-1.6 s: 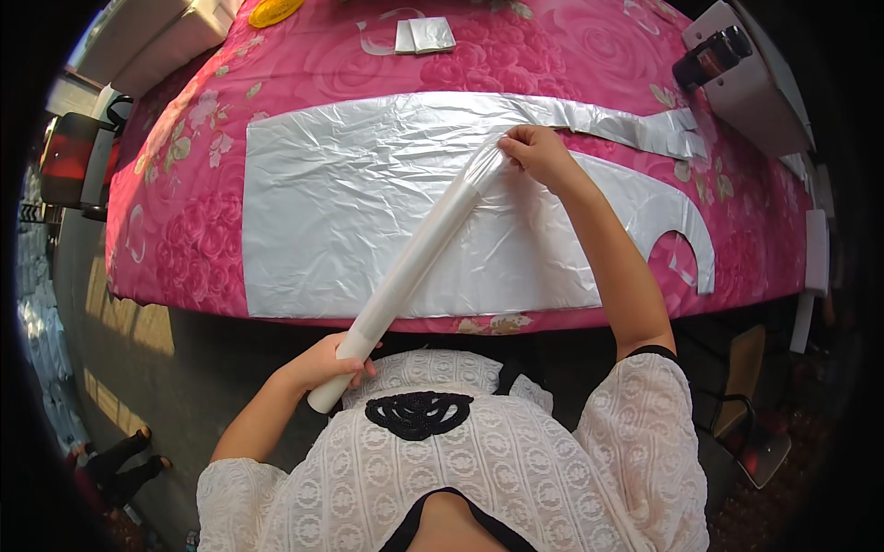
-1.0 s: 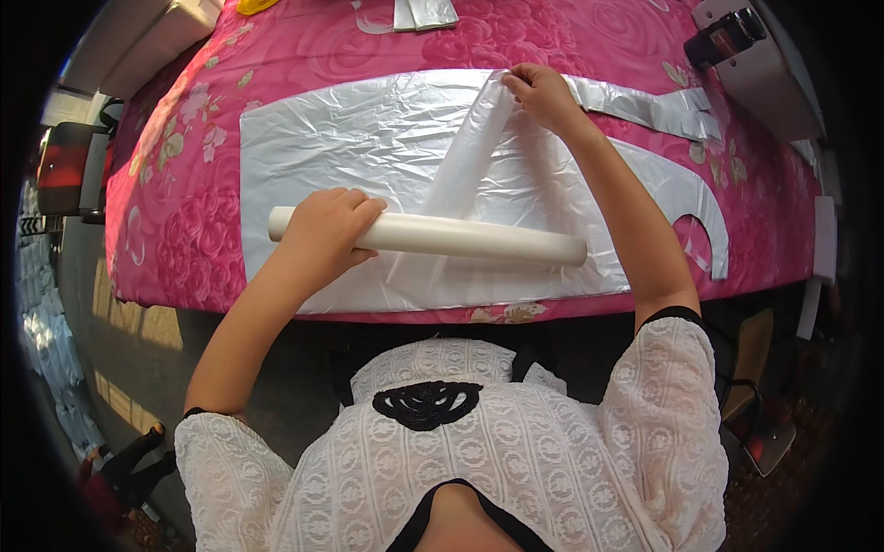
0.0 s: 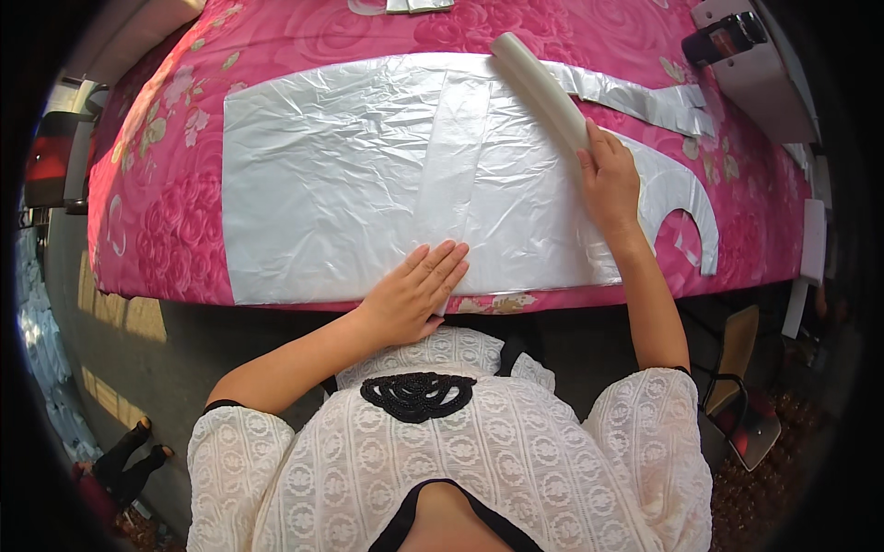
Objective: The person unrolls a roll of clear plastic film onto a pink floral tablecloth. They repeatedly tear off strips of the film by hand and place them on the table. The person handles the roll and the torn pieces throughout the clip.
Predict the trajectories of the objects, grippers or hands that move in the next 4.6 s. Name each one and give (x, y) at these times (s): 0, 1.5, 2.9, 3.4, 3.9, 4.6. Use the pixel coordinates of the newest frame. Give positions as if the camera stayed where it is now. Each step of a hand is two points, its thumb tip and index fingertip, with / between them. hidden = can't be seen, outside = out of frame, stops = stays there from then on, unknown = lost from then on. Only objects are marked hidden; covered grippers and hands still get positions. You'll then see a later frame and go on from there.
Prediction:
white plastic tube: (562, 117) (434, 91) stops
translucent plastic apron sheet: (452, 166) (441, 222) (441, 220) (428, 184) (440, 177) (439, 72)
left hand: (443, 321)/(461, 262) (428, 254)/(431, 219) (419, 257)/(436, 228) (411, 200)/(376, 154) (475, 232)/(431, 150) (352, 324)/(365, 320)
right hand: (583, 151)/(589, 120) (469, 239)/(459, 227) (474, 232)/(454, 220) (452, 183)/(467, 201) (455, 195)/(470, 203) (338, 306)/(323, 255)

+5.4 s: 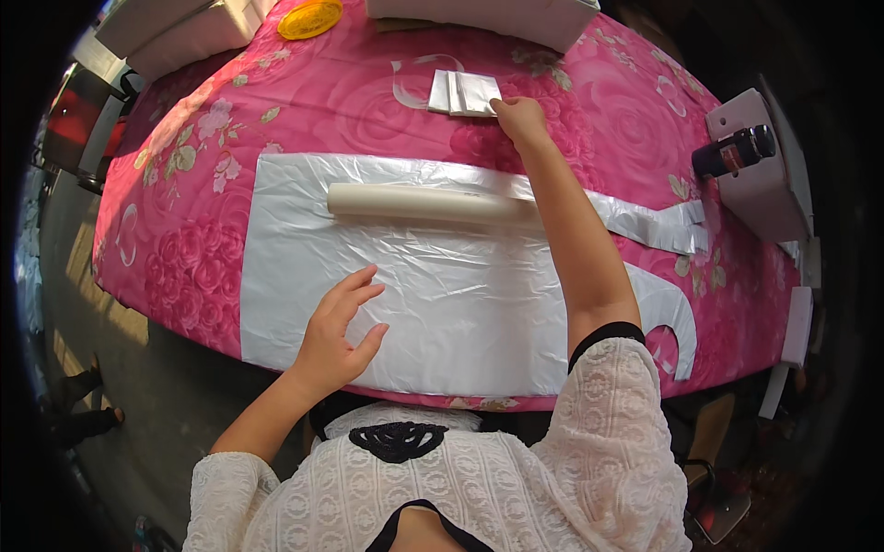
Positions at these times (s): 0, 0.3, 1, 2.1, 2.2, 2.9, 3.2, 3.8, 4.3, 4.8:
white plastic tube: (449, 206) (447, 205) (487, 298) (525, 320) (526, 321) (522, 314) (529, 307) (537, 324) stops
translucent plastic apron sheet: (428, 283) (428, 283) (428, 283) (473, 286) (482, 294) (423, 293) (424, 294) (483, 327) (481, 315) (480, 305)
left hand: (381, 331)/(382, 290) (368, 331)/(371, 292) (482, 342)/(490, 278) (530, 368)/(542, 311) (533, 369)/(544, 313) (313, 288)/(317, 287) (289, 276)/(293, 274) (456, 371)/(437, 359) (339, 280)/(330, 286) (292, 270)/(287, 249)
right hand: (491, 103)/(500, 105) (515, 207)/(516, 170) (594, 338)/(608, 304) (677, 326)/(683, 323) (667, 323)/(674, 325) (492, 428)/(523, 413) (509, 418)/(519, 410) (458, 417)/(487, 381) (643, 328)/(643, 329) (574, 391)/(584, 382)

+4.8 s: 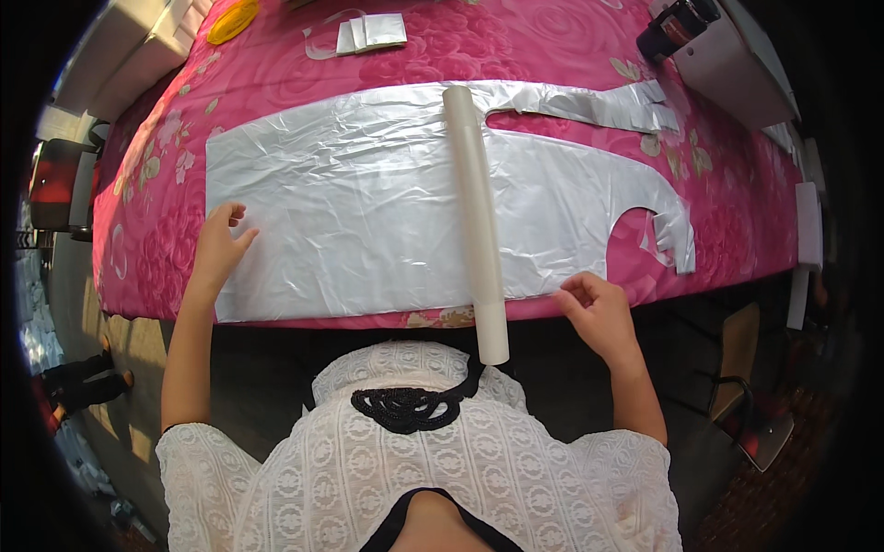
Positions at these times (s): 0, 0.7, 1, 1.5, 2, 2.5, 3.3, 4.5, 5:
white plastic tube: (478, 218) (478, 218) (478, 218) (478, 218) (478, 218) (477, 214) (483, 222) (337, 246) (262, 244)
translucent plastic apron sheet: (421, 221) (421, 221) (419, 194) (424, 202) (391, 196) (369, 188) (353, 213) (328, 227) (256, 222)
left hand: (252, 227)/(245, 210) (459, 262)/(455, 204) (460, 264)/(456, 204) unknown
right hand: (553, 297)/(567, 288) (483, 279)/(504, 283) (473, 111)/(464, 122) (708, 97)/(685, 84) (324, 130)/(350, 65) (215, 304)/(196, 268) (351, 226)/(356, 220) (306, 350)/(272, 314) (236, 276)/(217, 247)

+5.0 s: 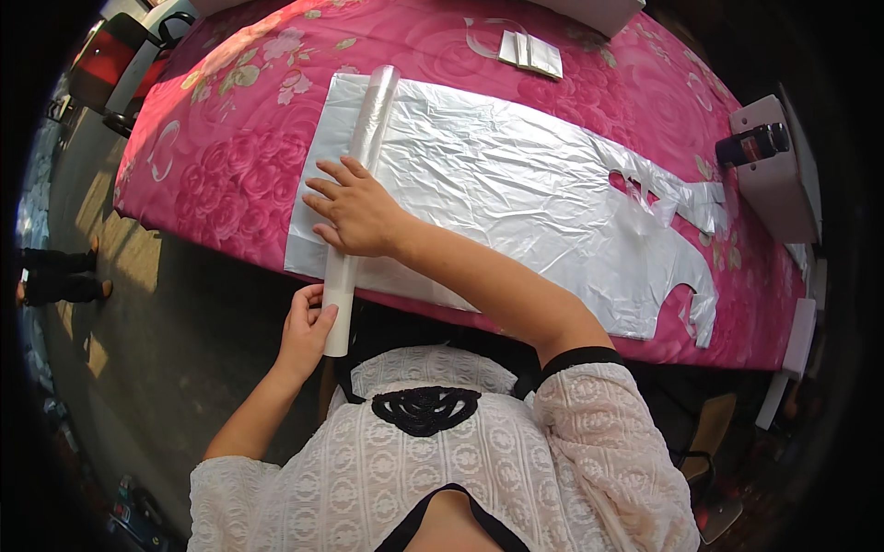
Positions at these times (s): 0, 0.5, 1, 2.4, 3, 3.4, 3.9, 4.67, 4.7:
white plastic tube: (352, 204) (363, 186) (474, 169) (430, 274) (417, 291) (437, 287) (499, 230) (626, 190) (620, 192)
translucent plastic apron sheet: (356, 179) (373, 138) (501, 130) (458, 251) (536, 202) (519, 191) (505, 185) (508, 203) (506, 203)
left hand: (332, 308)/(324, 289) (316, 322)/(400, 319) (467, 309)/(458, 287) (396, 337)/(404, 333) (358, 372)/(367, 358) (368, 296)/(390, 259) (443, 312)/(474, 259) (471, 352)/(504, 295) (467, 349)/(506, 293)
right hand: (318, 227)/(305, 189) (358, 134)/(336, 126) (460, 158)/(455, 134) (526, 166)/(519, 173) (616, 149)/(612, 155) (608, 140)/(602, 143) (561, 130)/(558, 135) (617, 220)/(626, 190) (621, 221)/(632, 192)

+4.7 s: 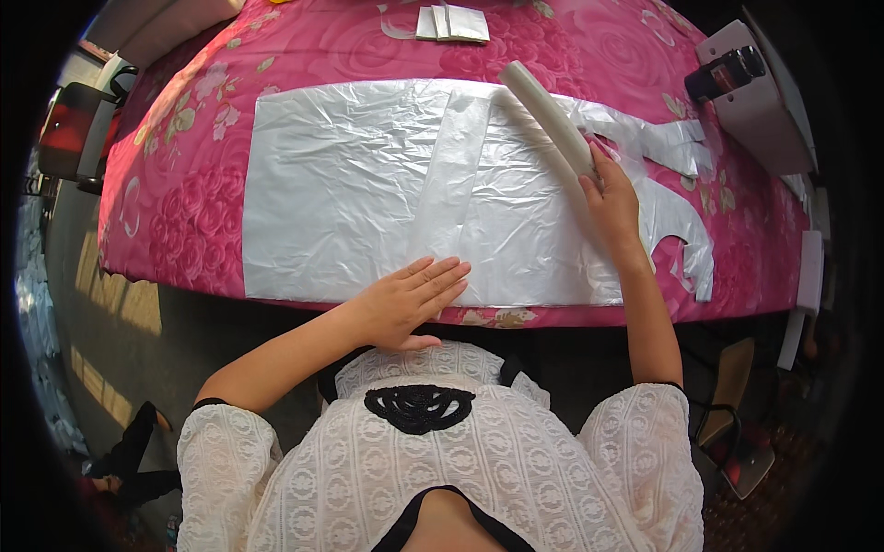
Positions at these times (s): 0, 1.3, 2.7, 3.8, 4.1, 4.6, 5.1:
white plastic tube: (576, 148) (409, 124) stops
translucent plastic apron sheet: (447, 186) (441, 233) (442, 187) (434, 219) (437, 214) (447, 216) (436, 215)
left hand: (436, 344)/(464, 281) (422, 329)/(452, 305) (444, 266)/(441, 212) (420, 244)/(407, 198) (416, 225)/(395, 186) (470, 261)/(441, 179) (425, 276)/(401, 210)
right hand: (583, 180)/(589, 145) (460, 288)/(435, 257) (462, 220)/(448, 193) (460, 229)/(462, 230) (459, 215)/(463, 229) (458, 218)/(463, 230) (456, 221)/(459, 198)

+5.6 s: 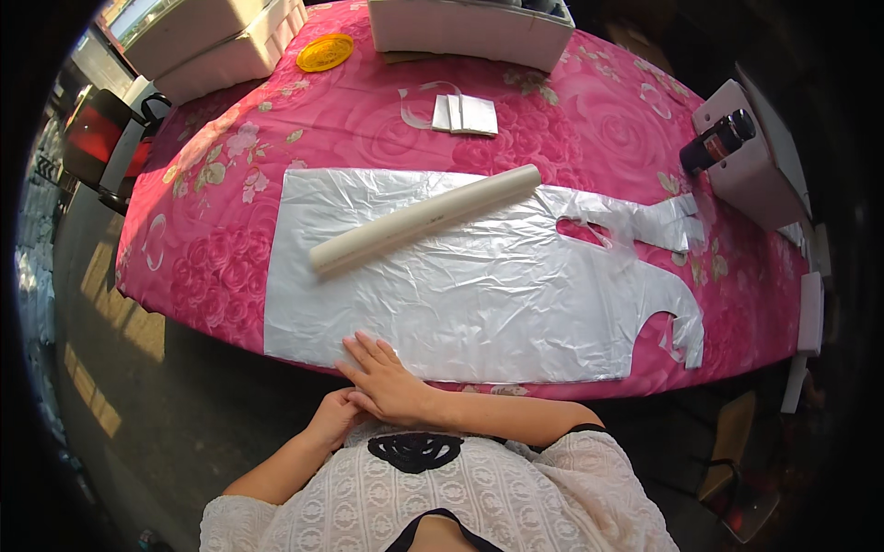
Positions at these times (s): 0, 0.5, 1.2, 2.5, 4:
white plastic tube: (425, 217) (425, 217) (439, 240) hidden (522, 317)
translucent plastic apron sheet: (441, 230) (438, 161) (494, 117) stops
left hand: (368, 395)/(377, 392) (364, 357)/(365, 328) (416, 345)/(425, 316) unknown
right hand: (355, 395)/(344, 359) (455, 159)/(454, 160) (510, 269)/(507, 232) (559, 308)/(565, 268) (613, 300)/(629, 272)

